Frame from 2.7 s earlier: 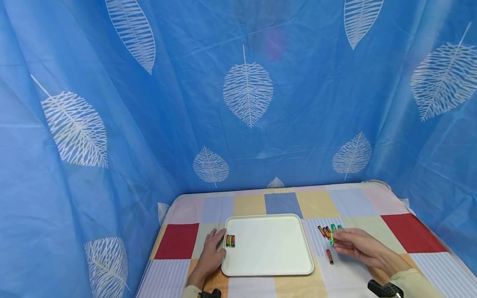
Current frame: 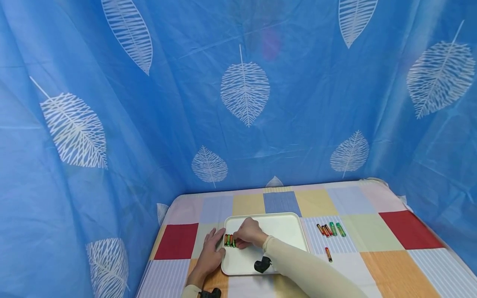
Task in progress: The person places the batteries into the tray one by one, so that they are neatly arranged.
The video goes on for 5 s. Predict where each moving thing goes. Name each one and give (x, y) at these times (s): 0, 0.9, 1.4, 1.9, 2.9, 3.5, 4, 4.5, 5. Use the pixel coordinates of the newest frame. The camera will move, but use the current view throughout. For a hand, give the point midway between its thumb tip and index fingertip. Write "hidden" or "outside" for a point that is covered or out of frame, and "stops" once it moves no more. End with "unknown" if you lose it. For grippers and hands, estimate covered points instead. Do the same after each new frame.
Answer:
right hand: (236, 240) (246, 239) (260, 235) (283, 234) (334, 240) (334, 250) (330, 254) (331, 257) (330, 252)

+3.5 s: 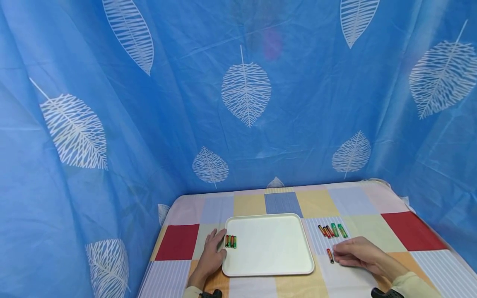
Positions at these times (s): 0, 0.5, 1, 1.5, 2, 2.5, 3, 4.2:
red and black AA battery: (330, 256) (329, 256) (330, 257) (330, 252) (315, 241) (284, 237) (261, 236) (238, 242)
right hand: (335, 252) (331, 255) (333, 258) (332, 254) (317, 242) (284, 236) (262, 236) (239, 242)

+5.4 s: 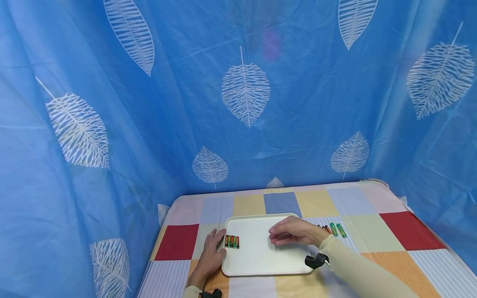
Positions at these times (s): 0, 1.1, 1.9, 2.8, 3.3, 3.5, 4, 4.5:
right hand: (272, 234) (335, 224) (356, 222) (344, 228) (343, 229) (343, 230) (344, 228) (343, 221)

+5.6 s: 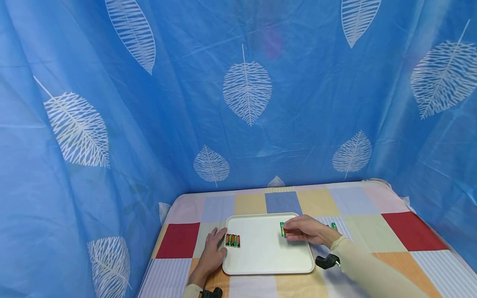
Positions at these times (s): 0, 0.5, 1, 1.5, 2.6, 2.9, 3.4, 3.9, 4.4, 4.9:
green AA battery: (282, 229) (263, 234) (251, 236) (245, 240) stops
right hand: (284, 229) (265, 234) (252, 237) (246, 241) (245, 241) (249, 238) (262, 231) (283, 224) (305, 218) (331, 212)

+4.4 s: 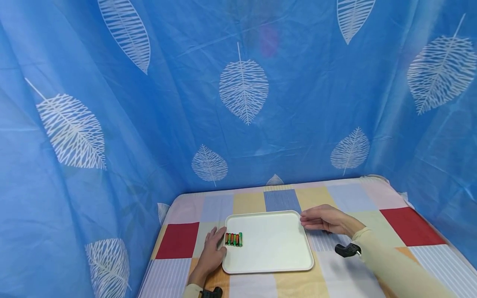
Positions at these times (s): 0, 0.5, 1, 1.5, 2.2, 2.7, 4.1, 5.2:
green AA battery: (334, 226) (334, 226) (334, 226) (334, 226) (334, 227) (334, 227) (302, 223) (255, 235)
right hand: (304, 216) (330, 210) (344, 217) (341, 223) (338, 227) (337, 226) (306, 222) (256, 236)

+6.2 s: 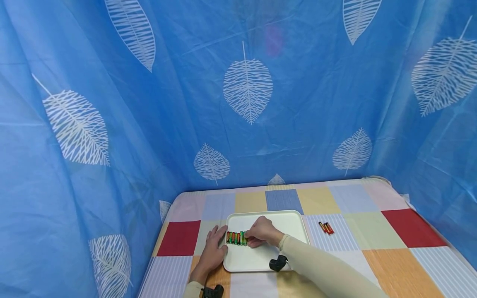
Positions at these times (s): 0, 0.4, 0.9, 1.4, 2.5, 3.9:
right hand: (247, 239) (248, 239) (265, 229) (290, 223) (337, 218) (334, 227)

